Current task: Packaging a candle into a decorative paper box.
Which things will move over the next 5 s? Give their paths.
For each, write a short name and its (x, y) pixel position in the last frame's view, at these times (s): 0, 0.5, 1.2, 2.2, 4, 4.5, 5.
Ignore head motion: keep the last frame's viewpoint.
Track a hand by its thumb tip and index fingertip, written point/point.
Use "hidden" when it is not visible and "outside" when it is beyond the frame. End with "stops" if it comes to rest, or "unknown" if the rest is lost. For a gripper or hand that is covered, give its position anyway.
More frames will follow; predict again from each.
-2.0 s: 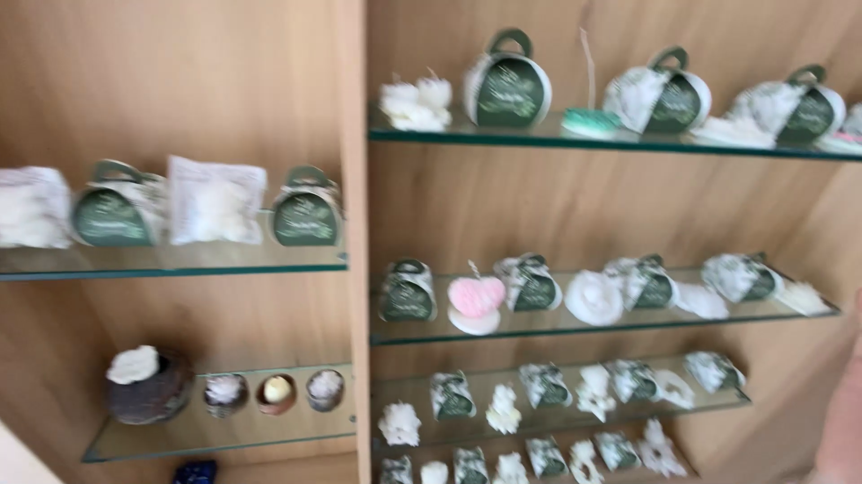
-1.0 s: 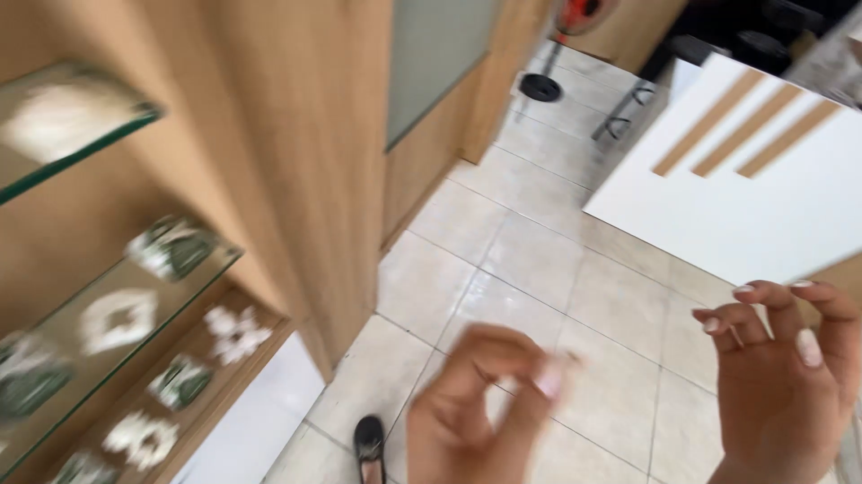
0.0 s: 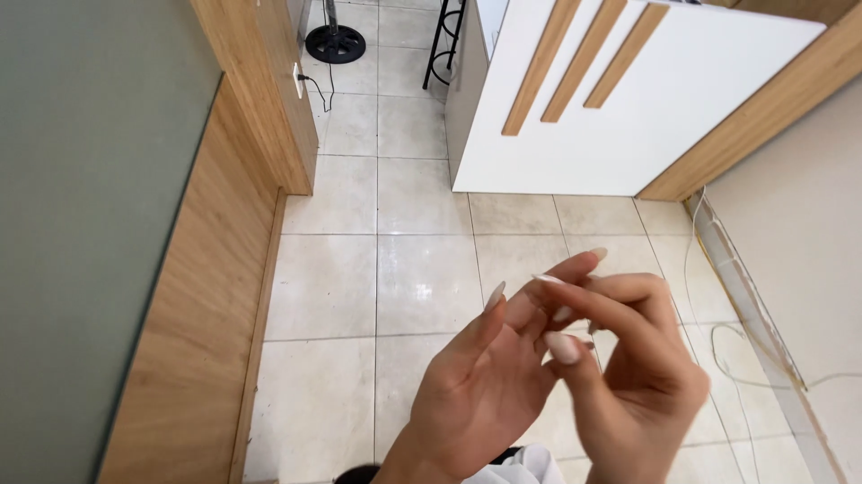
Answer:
leaf-print paper box template: hidden hidden hidden outside (664, 171) (651, 100) (618, 13)
left hand: (492, 287)/(582, 265) (416, 84)/(429, 67) outside (501, 11)/(519, 24) unknown
right hand: (553, 330)/(562, 290) (440, 135)/(447, 126) (447, 41)/(453, 55) outside (635, 177)/(634, 183) (621, 102)/(624, 115) (587, 30)/(592, 30)

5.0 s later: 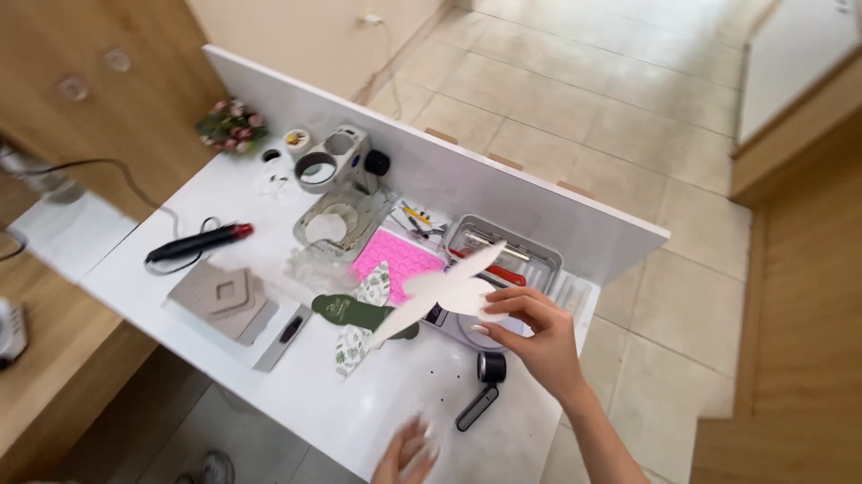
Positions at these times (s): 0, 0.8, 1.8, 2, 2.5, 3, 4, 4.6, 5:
leaf-print paper box template: (444, 289) (487, 279) (413, 326) (392, 319) (398, 320) (397, 323) (387, 331) (396, 340) (376, 326)
left hand: (430, 483)/(415, 429) (468, 311)/(419, 271) (393, 312)/(370, 267) (402, 312)/(380, 260) (381, 301)/(353, 248) (386, 312)/(358, 256) (406, 370)/(394, 298) (412, 382)/(411, 310) (397, 352)/(386, 286)
right hand: (487, 328)/(489, 312) (540, 320)/(532, 293) (468, 329)/(479, 294) (416, 337)/(435, 291) (460, 336)/(460, 297) (483, 343)/(482, 307) (442, 357)/(439, 352) (472, 333)/(494, 302) (453, 360)/(458, 334)

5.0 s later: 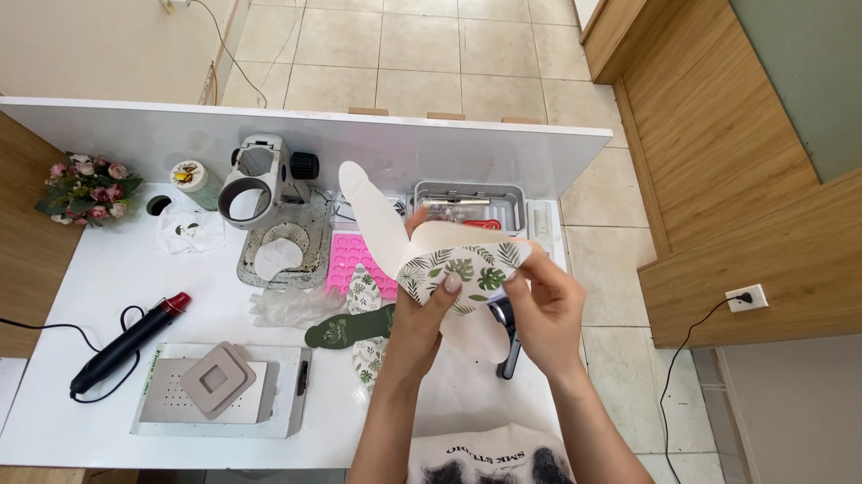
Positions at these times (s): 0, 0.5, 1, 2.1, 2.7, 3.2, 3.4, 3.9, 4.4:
leaf-print paper box template: (431, 261) (422, 278) (444, 318) (466, 352) (449, 345) (417, 347) (393, 333) (283, 318) (298, 300)
left hand: (461, 281)/(415, 217) (428, 308)/(443, 278) (450, 267)/(455, 228) (457, 274)/(455, 262) (444, 285)/(453, 272) (404, 274)/(383, 243) (356, 261)/(368, 255) (96, 314)/(116, 299) (155, 308)/(166, 296)
right hand: (512, 271)/(508, 244) (504, 243)/(503, 224) (483, 261)/(479, 243) (475, 267)/(478, 244) (483, 260)/(464, 258) (420, 271)/(411, 256) (373, 272)/(373, 261) (376, 203)/(374, 206) (369, 198)/(364, 202)

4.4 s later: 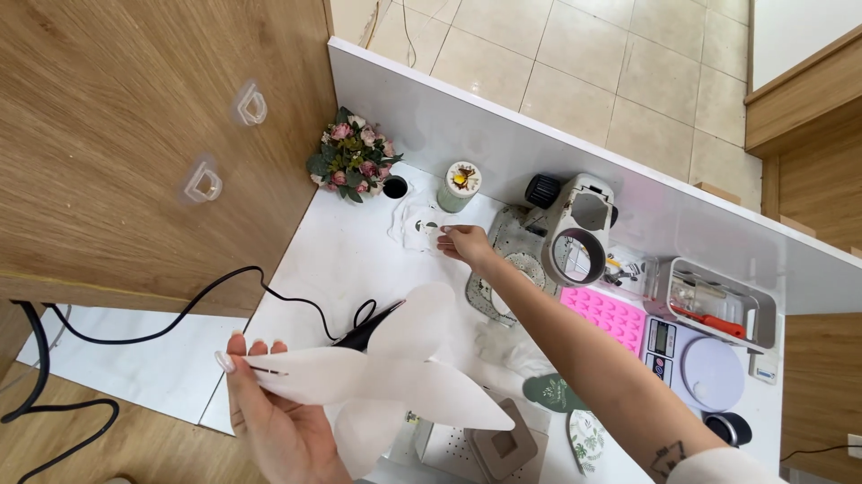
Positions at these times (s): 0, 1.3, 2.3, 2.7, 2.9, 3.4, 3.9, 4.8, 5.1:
leaf-print paper box template: (377, 376) (559, 325) outside outside outside outside outside outside outside
left hand: (226, 365)/(237, 342) (528, 394)/(522, 358) (586, 430)/(575, 372) (582, 421)/(577, 365) (584, 427)/(578, 372) (581, 440)/(564, 396) (579, 474)/(564, 420) outside/(527, 446) outside/(527, 441)
right hand: (448, 229)/(439, 230) (641, 381)/(663, 335) (629, 367)/(604, 335) (610, 383)/(590, 344) (605, 390)/(590, 343) (601, 393)/(586, 348) (595, 389)/(583, 367) (578, 408)/(607, 364) (588, 397)/(634, 365)

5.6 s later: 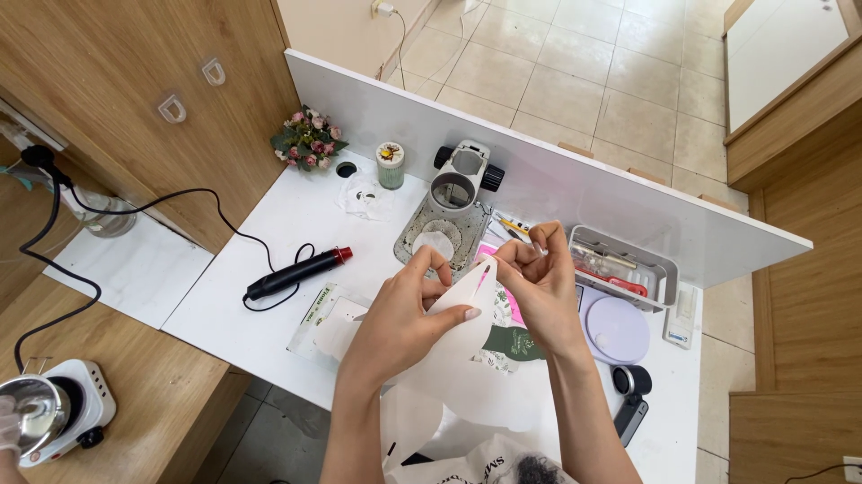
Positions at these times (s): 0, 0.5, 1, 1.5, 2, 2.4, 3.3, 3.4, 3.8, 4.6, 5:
leaf-print paper box template: (447, 374) (419, 363) (402, 324) (343, 295) (264, 267) (293, 261) (356, 231) (366, 245) (385, 269) (415, 297) (422, 296)
thin white paper strip: hidden (567, 240) (576, 226) (495, 229) (412, 240) (405, 198) hidden hidden hidden hidden hidden
left hand: (475, 310)/(443, 286) (447, 307)/(444, 257) (364, 265)/(356, 250) (279, 272)/(273, 264) (187, 267)/(189, 270) (219, 264)/(225, 270) (290, 235)/(289, 232) (300, 237)/(302, 232) (328, 238)/(330, 232) (405, 226)/(400, 196) (408, 227)/(413, 212)
right hand: (495, 264)/(528, 247) (594, 227)/(616, 220) (591, 231)/(603, 229) (519, 231)/(530, 227) (426, 239)/(435, 237) (420, 198)/(425, 198) (437, 223)/(433, 210) (456, 219)/(455, 204) (443, 214)/(444, 190) (430, 224)/(429, 208) (435, 219)/(428, 204)

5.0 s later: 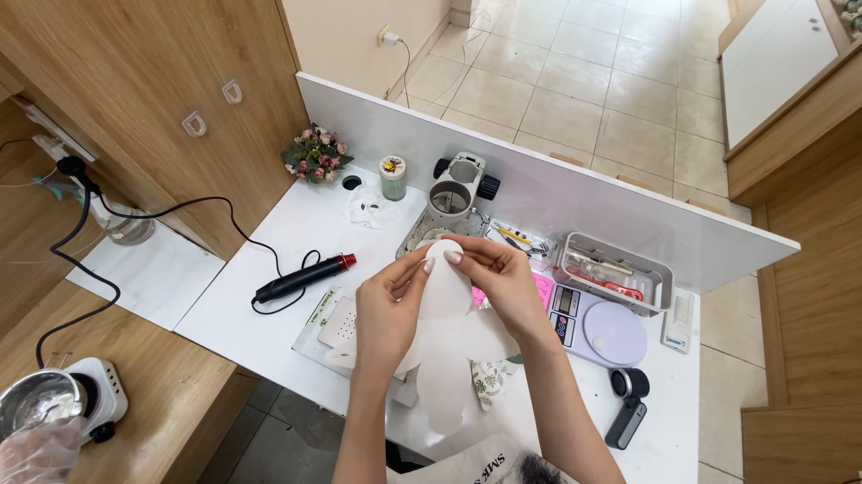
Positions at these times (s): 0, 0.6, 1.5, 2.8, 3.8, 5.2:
leaf-print paper box template: (447, 336) (451, 335) (486, 352) (581, 317) (281, 363) (252, 374)
small paper cutout scrap: hidden hidden hidden hidden (399, 272) (377, 216)
left hand: (427, 266)/(430, 248) (441, 273)/(441, 256) (483, 292)/(477, 267) (587, 313)/(594, 303) (248, 296)/(261, 298) (200, 347)/(212, 346)
right hand: (454, 255)/(445, 238) (461, 261)/(456, 251) (519, 300)/(502, 283) (605, 318)/(615, 308) (402, 275)/(398, 265) (375, 215)/(385, 222)

